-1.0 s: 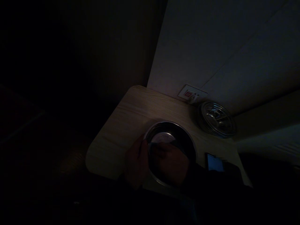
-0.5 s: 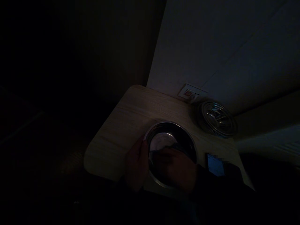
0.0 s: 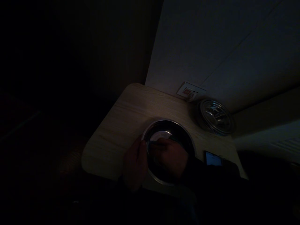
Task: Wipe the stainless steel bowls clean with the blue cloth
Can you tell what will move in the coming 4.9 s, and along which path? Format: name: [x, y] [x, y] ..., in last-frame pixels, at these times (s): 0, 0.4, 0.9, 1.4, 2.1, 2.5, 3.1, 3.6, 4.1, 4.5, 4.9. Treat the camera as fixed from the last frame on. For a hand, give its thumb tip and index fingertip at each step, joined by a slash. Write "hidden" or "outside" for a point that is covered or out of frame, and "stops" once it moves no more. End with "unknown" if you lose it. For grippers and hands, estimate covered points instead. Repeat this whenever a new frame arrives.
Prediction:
large stainless steel bowl: [168, 152] [168, 152] [169, 153] [170, 154] [168, 152] [168, 152] [168, 151] [167, 147] stops
blue cloth: [161, 150] [161, 151] [161, 153] [165, 157] [164, 153] [161, 154] [158, 153] [156, 145] [155, 143] [155, 145] [156, 146]
left hand: [144, 140]/[147, 135] [144, 141]/[147, 135] [144, 140]/[146, 134] [144, 141]/[147, 136] [144, 142]/[143, 139] [144, 134]/[147, 129] [144, 136]/[147, 131] [143, 137]/[145, 131] [141, 137]/[143, 131] stops
right hand: [154, 160]/[153, 159] [153, 160]/[153, 160] [155, 160]/[155, 160] [160, 162]/[159, 163] [161, 165]/[160, 167] [154, 163]/[153, 163] [152, 155]/[150, 155] [152, 148]/[149, 147] [152, 146]/[148, 144] [151, 149]/[149, 149] [152, 151]/[150, 150]

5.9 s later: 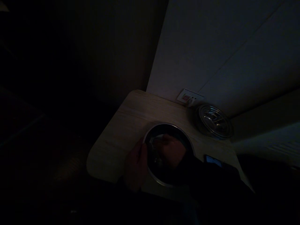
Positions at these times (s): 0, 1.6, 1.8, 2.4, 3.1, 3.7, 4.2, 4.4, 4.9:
blue cloth: [161, 148] [165, 158] [165, 160] [174, 157] [174, 146] [164, 149] [164, 159] [161, 153] [161, 154]
left hand: [145, 144]/[148, 139] [145, 143]/[149, 138] [147, 142]/[150, 138] [149, 139]/[151, 134] [147, 144]/[144, 138] [145, 144]/[144, 139] [147, 142]/[148, 136] [147, 142]/[148, 135] [145, 143]/[146, 136]
right hand: [157, 154]/[155, 154] [159, 161]/[157, 162] [160, 169]/[158, 170] [179, 160]/[170, 162] [181, 152]/[171, 153] [163, 155]/[158, 156] [158, 169]/[155, 169] [155, 160]/[149, 159] [153, 163]/[151, 162]

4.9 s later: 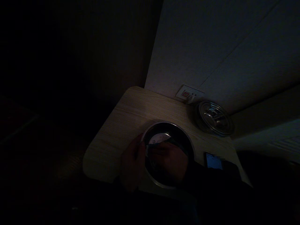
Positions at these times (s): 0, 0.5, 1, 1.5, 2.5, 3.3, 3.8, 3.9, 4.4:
blue cloth: [160, 153] [162, 153] [167, 152] [168, 154] [162, 149] [159, 146] [164, 153] [162, 151] [160, 147]
left hand: [143, 141]/[145, 134] [142, 139]/[135, 135] [141, 143]/[141, 136] [145, 139]/[146, 131] [143, 142]/[142, 134] [143, 146]/[139, 137] [148, 132]/[150, 128] stops
right hand: [152, 162]/[150, 161] [162, 169]/[159, 172] [163, 161]/[156, 156] [161, 159]/[156, 156] [157, 155]/[154, 153] [152, 151]/[149, 149] [155, 164]/[152, 165] [153, 157]/[150, 156] [153, 151]/[150, 151]

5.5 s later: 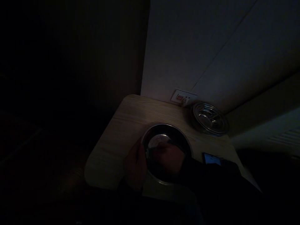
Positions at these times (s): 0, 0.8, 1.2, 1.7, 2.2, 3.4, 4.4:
blue cloth: [159, 154] [161, 154] [162, 155] [160, 156] [157, 148] [155, 145] hidden
left hand: [142, 145]/[143, 138] [141, 146]/[141, 138] [143, 139]/[145, 131] [143, 141]/[145, 134] [143, 142]/[144, 133] [142, 144]/[141, 134] [141, 147]/[139, 138]
right hand: [154, 160]/[152, 159] [157, 164]/[153, 163] [157, 163]/[154, 160] [155, 159]/[152, 157] [153, 151]/[150, 150] [151, 146]/[149, 145] unknown

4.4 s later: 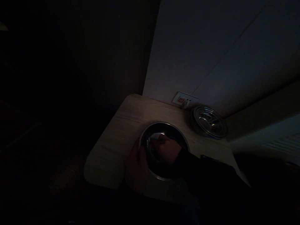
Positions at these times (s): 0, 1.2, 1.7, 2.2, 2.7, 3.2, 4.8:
large stainless steel bowl: [164, 151] [164, 151] [165, 154] [167, 158] stops
blue cloth: hidden [156, 150] [159, 153] [164, 155] [168, 157] [167, 156] hidden
left hand: [141, 147]/[140, 137] [142, 148]/[139, 139] [143, 144]/[143, 136] [148, 138]/[151, 132] [150, 137]/[152, 131] [149, 137]/[151, 132] [146, 141]/[147, 134]

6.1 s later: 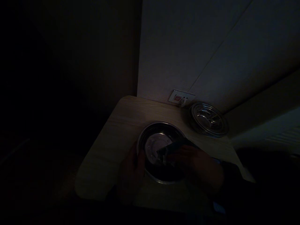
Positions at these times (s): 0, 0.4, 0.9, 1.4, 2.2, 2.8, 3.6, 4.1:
blue cloth: [171, 152] [163, 154] [161, 161] [154, 161] [153, 158] [160, 168] [157, 161] [163, 167]
left hand: [142, 148]/[140, 140] [142, 150]/[141, 141] [141, 150]/[141, 142] [140, 150]/[142, 142] [140, 149]/[141, 141] [141, 151]/[141, 142] [143, 155]/[142, 147] [141, 139]/[144, 132]
right hand: [176, 163]/[166, 161] [169, 152]/[162, 150] [159, 164]/[156, 162] [152, 160]/[150, 159] [151, 156]/[148, 155] [155, 168]/[152, 167] [156, 160]/[151, 158] [160, 172]/[157, 172]

